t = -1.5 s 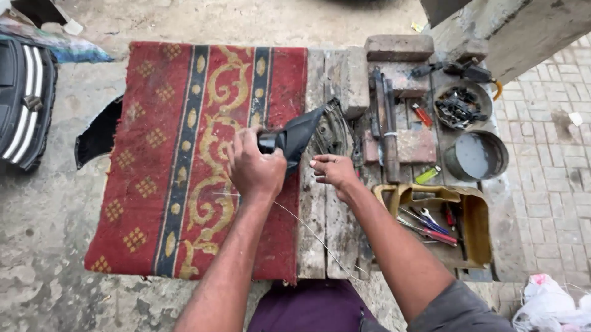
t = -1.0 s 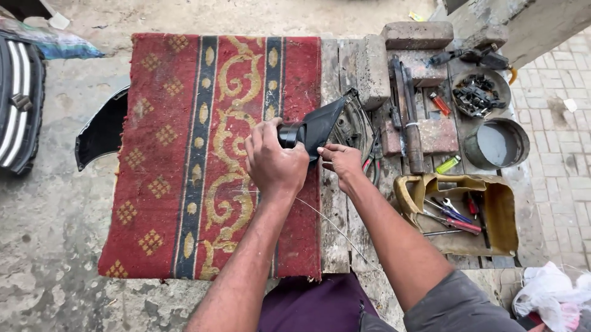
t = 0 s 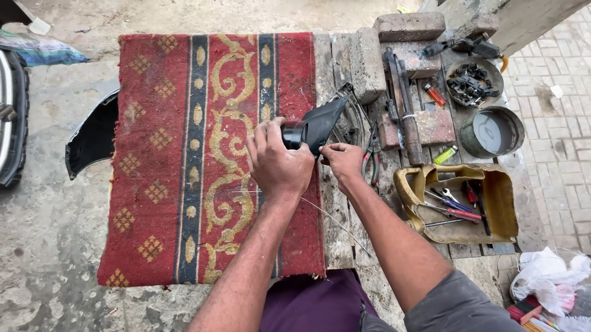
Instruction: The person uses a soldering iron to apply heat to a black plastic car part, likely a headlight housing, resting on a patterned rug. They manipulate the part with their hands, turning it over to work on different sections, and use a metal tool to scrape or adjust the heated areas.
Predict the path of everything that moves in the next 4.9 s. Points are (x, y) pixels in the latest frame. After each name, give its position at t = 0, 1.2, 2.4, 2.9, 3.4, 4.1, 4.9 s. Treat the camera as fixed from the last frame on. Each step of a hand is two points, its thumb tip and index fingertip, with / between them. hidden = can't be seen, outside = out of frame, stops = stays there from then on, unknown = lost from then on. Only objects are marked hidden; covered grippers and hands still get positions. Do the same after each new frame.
wooden-handled soldering iron: (408, 116) (408, 116) (408, 116) (408, 116) (409, 115) (448, 141) (389, 182)
left hand: (297, 148)/(283, 122) (297, 147)/(282, 121) (294, 141)/(280, 116) (289, 139)/(274, 115) (284, 134)/(273, 111) (293, 140)/(280, 119) (303, 141)/(289, 117)
right hand: (321, 147)/(324, 147) (321, 145)/(326, 147) (335, 154)/(336, 153) (364, 127)/(362, 130) (400, 144)/(410, 141) (439, 163)/(437, 167) (394, 199)/(398, 182)

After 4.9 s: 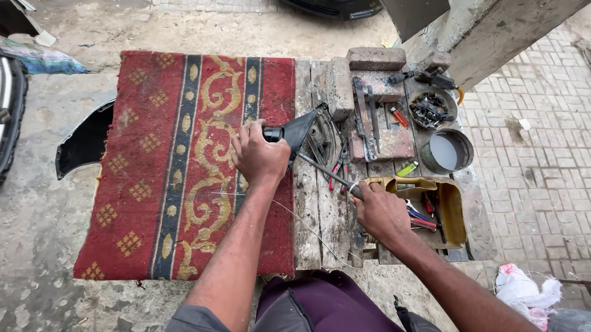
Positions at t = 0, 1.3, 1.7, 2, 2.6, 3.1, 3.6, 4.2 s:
wooden-handled soldering iron: (352, 187) (345, 191) (346, 193) (349, 193) (348, 192) (347, 195) (340, 204) (339, 205)
right hand: (356, 203)/(361, 189) (349, 206)/(357, 191) (350, 209)/(357, 194) (351, 209)/(360, 194) (350, 207)/(360, 192) (350, 212)/(359, 198) (343, 219)/(348, 208) (341, 219)/(348, 209)

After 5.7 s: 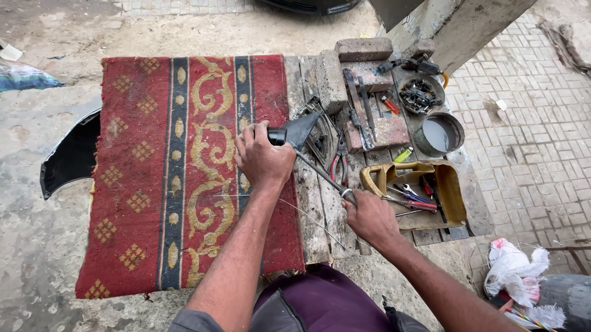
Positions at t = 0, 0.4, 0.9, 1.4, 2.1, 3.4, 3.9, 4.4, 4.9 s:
black car side mirror: (287, 136) (286, 134) (285, 134) (287, 135) (287, 134) (273, 133) (270, 132) stops
wooden-handled soldering iron: (344, 192) (343, 198) (344, 196) (347, 185) (346, 194) (302, 191) (299, 188) (304, 193) (302, 194)
left hand: (279, 150)/(268, 125) (279, 148)/(269, 124) (279, 148)/(267, 124) (279, 148)/(267, 124) (278, 147)/(268, 123) (284, 117)/(248, 121) (282, 117)/(245, 122) (284, 124)/(246, 126) (281, 126)/(243, 129)
right hand: (345, 207)/(350, 198) (343, 211)/(349, 203) (344, 209)/(351, 199) (349, 200)/(355, 185) (348, 210)/(355, 197) (305, 192)/(296, 209) (300, 189)/(292, 205) (307, 194)/(298, 211) (305, 194)/(296, 209)

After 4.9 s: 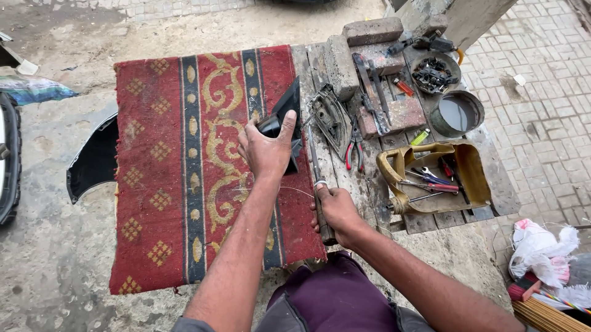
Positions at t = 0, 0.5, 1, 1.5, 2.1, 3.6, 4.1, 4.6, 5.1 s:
black car side mirror: (281, 127) (282, 128) (283, 128) (284, 128) (287, 127) (291, 125) (298, 116) (307, 115) (297, 124)
wooden-handled soldering iron: (319, 184) (314, 186) (314, 183) (315, 181) (350, 178) (410, 119) (400, 104) stops
left hand: (294, 116)/(256, 122) (297, 118)/(258, 123) (297, 116)/(258, 121) (297, 116)/(259, 120) (302, 116)/(263, 120) (304, 112)/(266, 116) (308, 97)/(270, 108) (315, 98)/(279, 104) (308, 118)/(278, 109)
right hand: (322, 184)/(314, 199) (315, 186)/(308, 204) (316, 182)/(307, 200) (316, 182)/(307, 200) (351, 194)/(354, 183) (405, 133)/(415, 125) (396, 116)/(399, 121) (432, 110)/(452, 109) (337, 158)/(310, 133)

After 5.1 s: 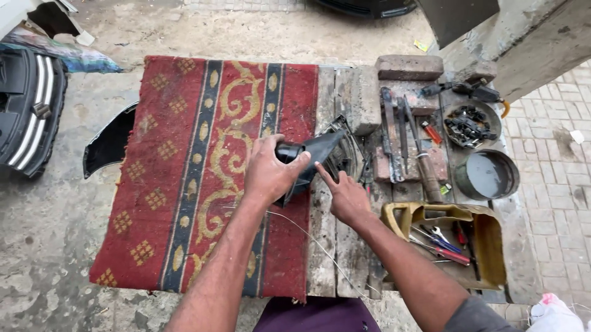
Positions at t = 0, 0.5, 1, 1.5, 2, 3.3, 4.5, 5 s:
black car side mirror: (299, 160) (290, 163) (266, 164) (285, 175) (300, 174) (303, 164) stops
wooden-handled soldering iron: (422, 155) (422, 155) (422, 155) (422, 155) (422, 155) (422, 155) (394, 233) (393, 228)
left hand: (310, 157)/(284, 139) (296, 160)/(278, 140) (243, 159)/(236, 138) (252, 228)/(253, 191) (231, 153)/(252, 151) (278, 175)/(276, 163) (284, 175)/(280, 162) (279, 178)/(276, 165)
right hand: (340, 196)/(317, 165) (339, 200)/(312, 177) (329, 182)/(334, 184) (307, 168)/(332, 154) (318, 177)/(345, 140) (418, 187)/(432, 180) (395, 249)/(401, 230) (393, 243)/(401, 223)

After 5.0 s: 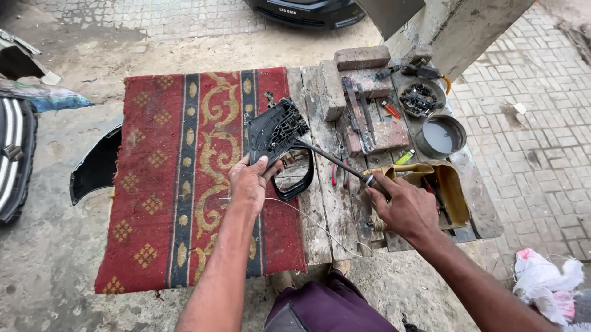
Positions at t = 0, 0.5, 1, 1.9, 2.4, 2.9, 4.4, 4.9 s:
wooden-handled soldering iron: (368, 180) (368, 180) (371, 177) (372, 172) (374, 169) (375, 168) (380, 167) (380, 166)
right hand: (369, 192)/(374, 177) (371, 193)/(373, 178) (375, 190)/(376, 175) (374, 184)/(376, 171) (378, 181)/(379, 167) (378, 181)/(381, 166) (385, 181)/(384, 166) (385, 179)/(385, 164)

